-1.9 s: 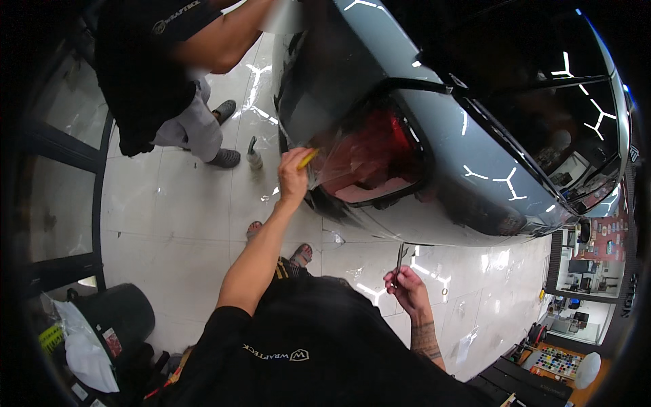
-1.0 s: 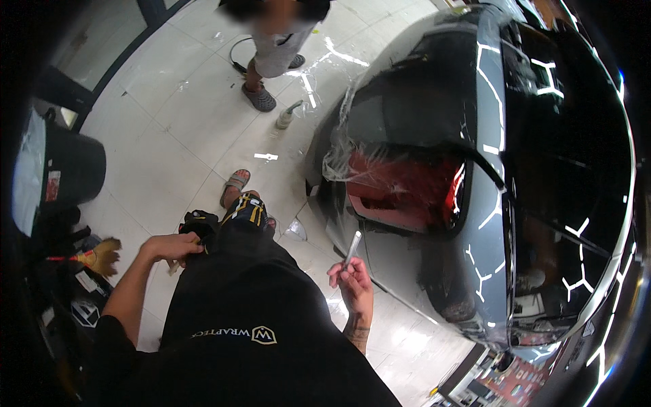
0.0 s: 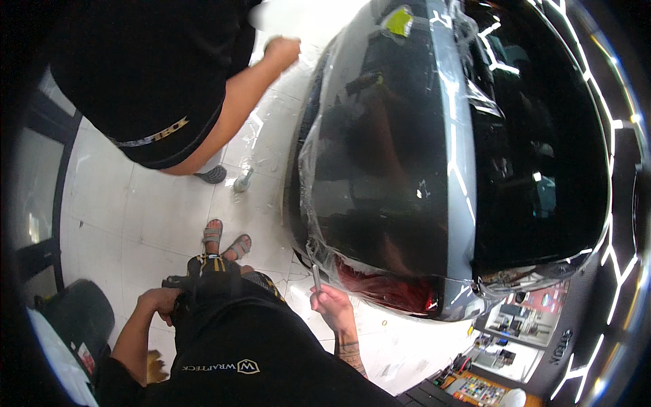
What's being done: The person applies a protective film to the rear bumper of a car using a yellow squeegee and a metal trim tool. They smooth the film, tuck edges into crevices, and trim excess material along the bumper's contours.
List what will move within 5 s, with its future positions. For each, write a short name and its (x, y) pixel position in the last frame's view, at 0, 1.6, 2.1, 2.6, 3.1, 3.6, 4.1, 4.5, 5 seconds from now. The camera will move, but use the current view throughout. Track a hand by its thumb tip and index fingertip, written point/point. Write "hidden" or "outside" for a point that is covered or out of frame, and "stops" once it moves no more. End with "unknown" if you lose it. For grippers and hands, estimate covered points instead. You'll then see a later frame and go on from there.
yellow squeegee: hidden hidden hidden (163, 111) (367, 93) (369, 110) (321, 59) (330, 97) (365, 93)
slim metal trim knife: (316, 278) (279, 181) hidden hidden hidden hidden hidden hidden hidden
clear protective film: (309, 188) (309, 188) (309, 188) (309, 188) (309, 188) (351, 133) (358, 134) (340, 145) (340, 145)
left hand: (171, 314)/(177, 307) (158, 156)/(170, 154) (116, 162)/(113, 162) (160, 91)/(161, 90) (316, 86)/(318, 98) (327, 88)/(339, 99) (325, 103)/(333, 109) (287, 93)/(310, 92) (362, 84)/(369, 93)
right hand: (321, 294)/(309, 287) (280, 197)/(282, 187) outside (210, 143)/(243, 128) (358, 106)/(367, 95) (369, 103)/(382, 98) (326, 74)/(334, 73) (321, 109)/(331, 101) (284, 145)/(290, 140)

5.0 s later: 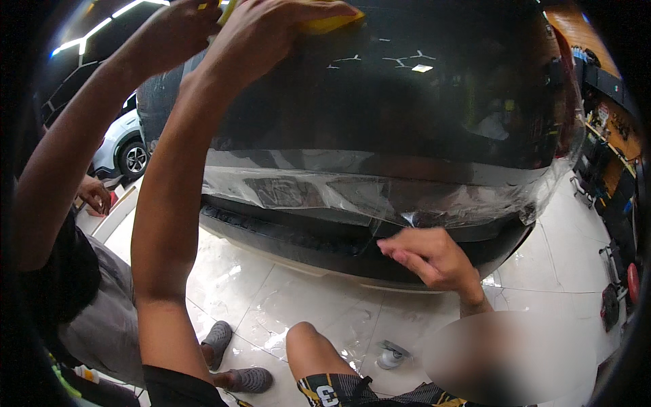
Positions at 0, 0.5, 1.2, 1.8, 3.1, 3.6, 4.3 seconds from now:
yellow squeegee: (330, 21) (256, 38) (218, 17) hidden (258, 98) (215, 69) (355, 268)
left hand: (307, 29)/(336, 10) (226, 56)/(269, 32) (206, 34)/(231, 20) (260, 39)/(300, 28) (238, 117)/(261, 95) (207, 95)/(216, 76) (341, 276)/(339, 257)
right hand: (395, 258)/(383, 245) (454, 286)/(445, 280) (472, 290)/(455, 293) (498, 290)/(478, 293) (506, 293)/(484, 297) (510, 292)/(488, 297) (472, 303)/(457, 322)

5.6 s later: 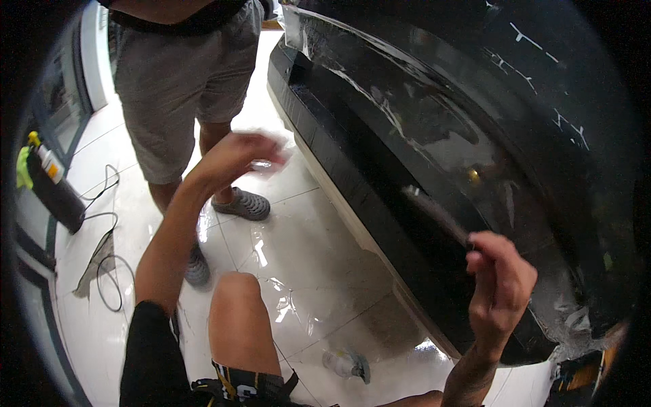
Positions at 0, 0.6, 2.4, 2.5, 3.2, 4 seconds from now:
slim metal trim knife: (437, 216) (354, 37) (344, 31) (343, 31) (356, 34) (377, 49)
clear protective film: (437, 132) (372, 75) (368, 74) (368, 75) (378, 83) (386, 89)
left hand: (265, 145)/(274, 152) (345, 42)/(351, 35) (339, 45)/(350, 39) (338, 46)/(350, 39) (338, 47)/(351, 41) (336, 45)/(347, 45)
right hand: (470, 255)/(471, 240) (366, 51)/(373, 47) (352, 38)/(362, 42) (351, 38)/(362, 42) (365, 41)/(375, 46) (388, 57)/(400, 63)

